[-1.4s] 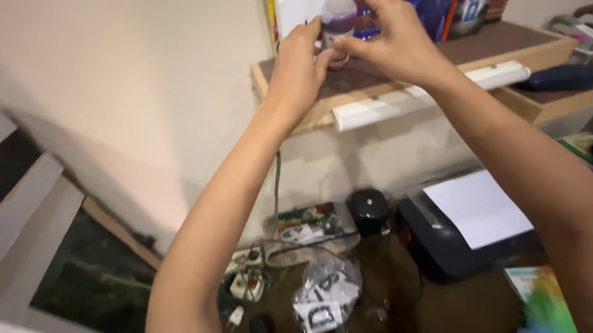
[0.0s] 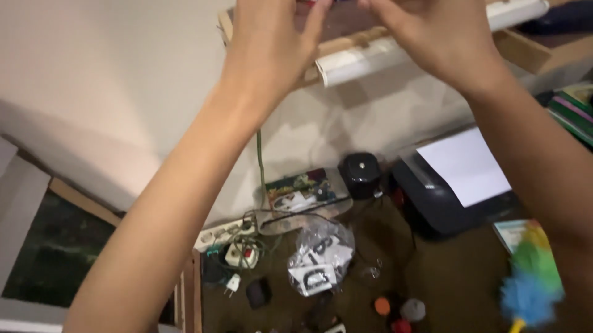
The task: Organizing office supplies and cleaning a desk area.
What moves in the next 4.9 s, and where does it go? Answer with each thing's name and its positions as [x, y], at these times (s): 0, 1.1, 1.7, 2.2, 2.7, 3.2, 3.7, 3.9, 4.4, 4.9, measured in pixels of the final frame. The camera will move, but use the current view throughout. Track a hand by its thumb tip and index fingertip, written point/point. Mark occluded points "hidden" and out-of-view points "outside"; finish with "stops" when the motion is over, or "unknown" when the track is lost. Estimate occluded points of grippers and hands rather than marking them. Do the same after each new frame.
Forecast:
translucent white spray bottle: [413, 310] [413, 310] [413, 310] [428, 318] [440, 304] [419, 322] [389, 316] [382, 274] [333, 128] [314, 58]
left hand: [328, 2]/outside outside/[392, 319] [409, 329]/[396, 304] outside/[413, 310] [442, 318]/[423, 296] outside/[396, 313] [381, 315]/[367, 282] [371, 278]/[360, 250] [327, 144]/[320, 112] [310, 78]/[299, 56]
right hand: [383, 5]/outside outside/[423, 323] outside/[421, 321] outside/[417, 308] [435, 329]/[427, 304] outside/[405, 314] [396, 310]/[389, 285] [388, 270]/[387, 246] [343, 145]/[345, 116] [320, 82]/[330, 53]

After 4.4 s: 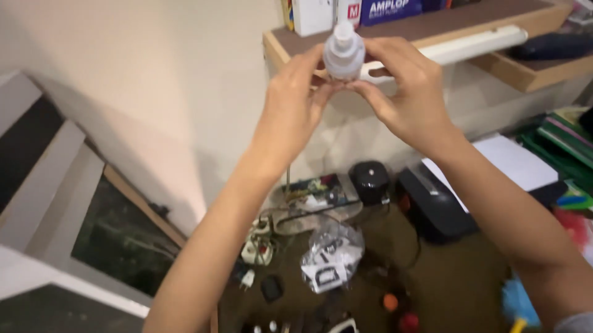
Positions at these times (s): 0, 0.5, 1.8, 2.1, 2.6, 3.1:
translucent white spray bottle: [344, 56] [325, 3] hidden hidden hidden hidden
left hand: [336, 82]/[330, 40] [319, 24]/[308, 0] [308, 149]/[299, 137] [301, 249]/[294, 241] outside outside
right hand: [352, 84]/[357, 41] [328, 31]/outside [378, 142]/[381, 127] [385, 237]/[387, 229] outside/[367, 323] outside

